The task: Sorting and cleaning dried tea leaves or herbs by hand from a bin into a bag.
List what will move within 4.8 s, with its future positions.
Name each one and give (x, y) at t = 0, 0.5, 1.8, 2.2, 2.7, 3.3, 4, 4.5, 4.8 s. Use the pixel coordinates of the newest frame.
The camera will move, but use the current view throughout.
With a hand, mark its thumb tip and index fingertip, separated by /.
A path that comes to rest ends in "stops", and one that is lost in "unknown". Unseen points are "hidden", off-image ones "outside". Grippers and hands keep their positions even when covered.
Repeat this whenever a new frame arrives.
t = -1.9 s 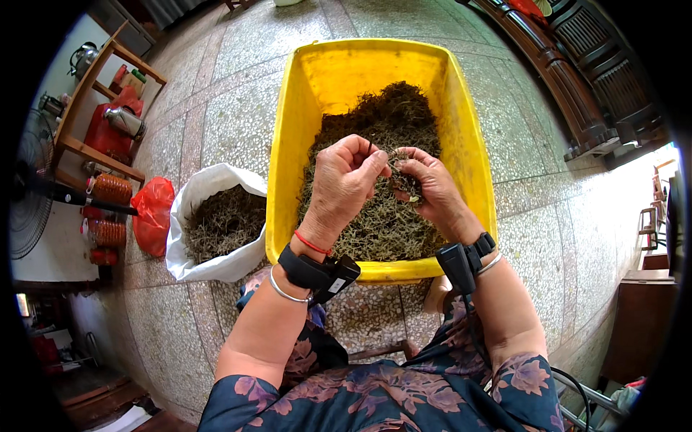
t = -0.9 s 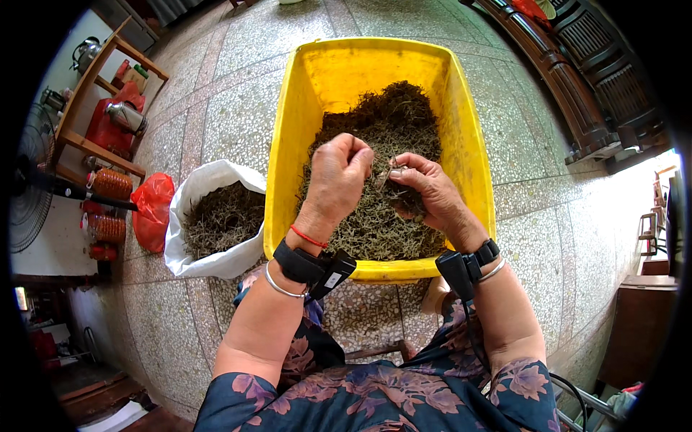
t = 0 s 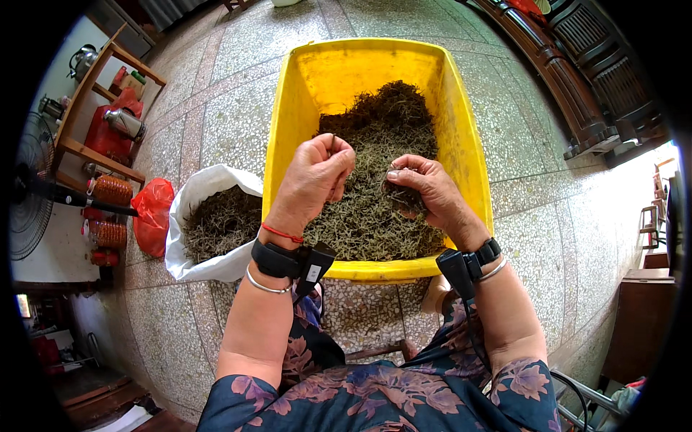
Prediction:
small clump of dried herbs: (401, 193) (400, 196) (393, 194) (398, 206) (373, 199) (363, 212) (370, 195) (374, 191) (374, 182)
thin dark herb stems: (332, 143) hidden (363, 166) (336, 149) (322, 175) (290, 178) hidden hidden hidden
left hand: (355, 149)/(353, 154) (379, 183)/(366, 187) (378, 172)/(372, 175) (360, 157)/(357, 165) (348, 173)/(349, 181) (314, 174)/(315, 182) (315, 187)/(316, 182) (363, 192)/(362, 190) (365, 186)/(367, 183)
right hand: (391, 171)/(392, 170) (389, 176)/(388, 176) (380, 190)/(376, 190) (380, 198)/(381, 201) (362, 192)/(360, 194) (346, 198)/(348, 199) (353, 208)/(351, 190) (356, 209)/(359, 174) (363, 189)/(362, 189)

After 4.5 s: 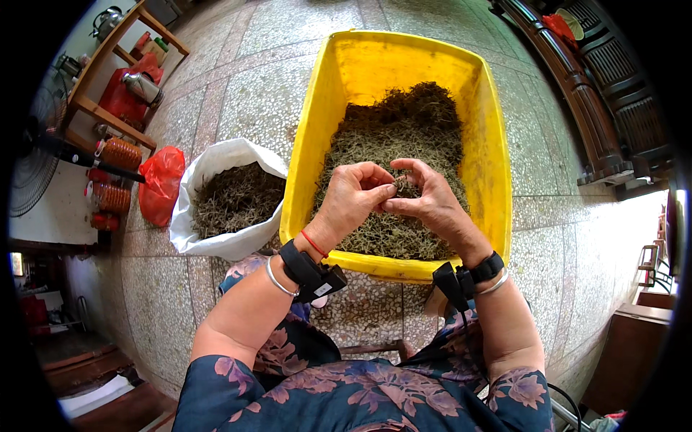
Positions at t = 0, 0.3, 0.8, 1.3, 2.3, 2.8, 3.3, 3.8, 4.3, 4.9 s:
small clump of dried herbs: (405, 187) (407, 178) (413, 178) (422, 192) (422, 192) (428, 193) stops
left hand: (395, 187)/(393, 185) (398, 181)/(399, 178) (401, 173)/(399, 161) (412, 184)/(410, 177) (410, 166)/(404, 169) (401, 154)/(396, 156) (397, 170)/(397, 161) (417, 179)/(411, 177) (420, 175)/(412, 182) (416, 168)/(410, 173)
right hand: (386, 202)/(392, 168) (396, 184)/(394, 184) (405, 179)/(398, 181) (407, 197)/(401, 194) (412, 194)/(406, 193) (420, 183)/(410, 175) (427, 178)/(420, 163) (427, 178)/(425, 171) (422, 179)/(420, 173) (419, 182)/(417, 180)

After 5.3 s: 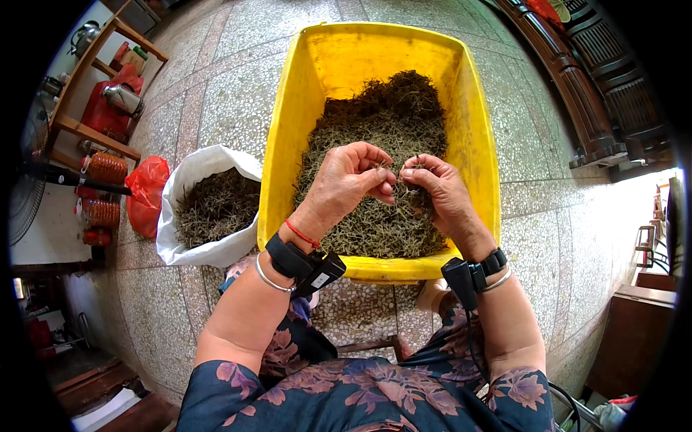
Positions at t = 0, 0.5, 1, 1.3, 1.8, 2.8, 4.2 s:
small clump of dried herbs: (413, 188) (413, 189) (415, 190) (412, 190) (404, 187) (399, 188) (398, 187)
left hand: (390, 167)/(393, 164) (388, 170)/(400, 168) (381, 176)/(383, 141) (390, 174)/(393, 170) (394, 173)/(390, 179) (376, 164)/(376, 167) (365, 143)/(365, 152)
right hand: (407, 170)/(406, 167) (405, 173)/(403, 168) (406, 173)/(405, 170) (403, 175)/(402, 173) (396, 180)/(395, 182) (390, 181)/(378, 183) (387, 161)/(379, 158)

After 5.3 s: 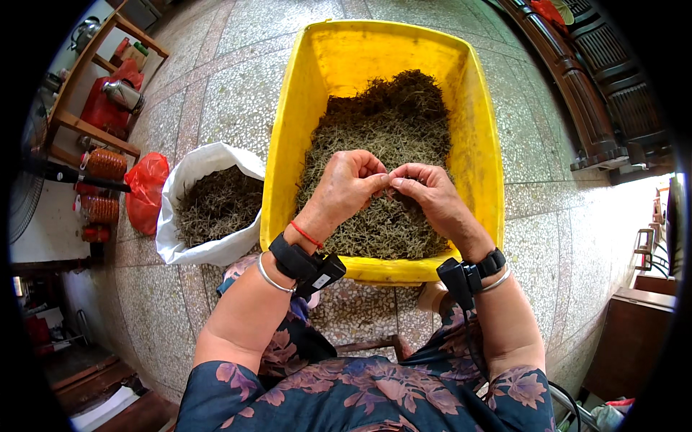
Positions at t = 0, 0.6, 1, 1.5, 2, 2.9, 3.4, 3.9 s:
small clump of dried herbs: (401, 191) (400, 189) (398, 187) (386, 191) (399, 196) (396, 189) (393, 177) (393, 179)
left hand: (390, 173)/(385, 180) (387, 178)/(380, 181) (388, 180)/(386, 175) (381, 187)/(374, 193) (393, 197)/(388, 206) (394, 184)/(388, 194) (390, 173)/(385, 182) (390, 175)/(385, 182)
right hand: (393, 179)/(389, 184) (393, 180)/(390, 184) (393, 175)/(392, 176) (383, 179)/(385, 186) (404, 163)/(401, 181) (397, 182)/(396, 198) (401, 164)/(393, 174) (398, 172)/(394, 175)

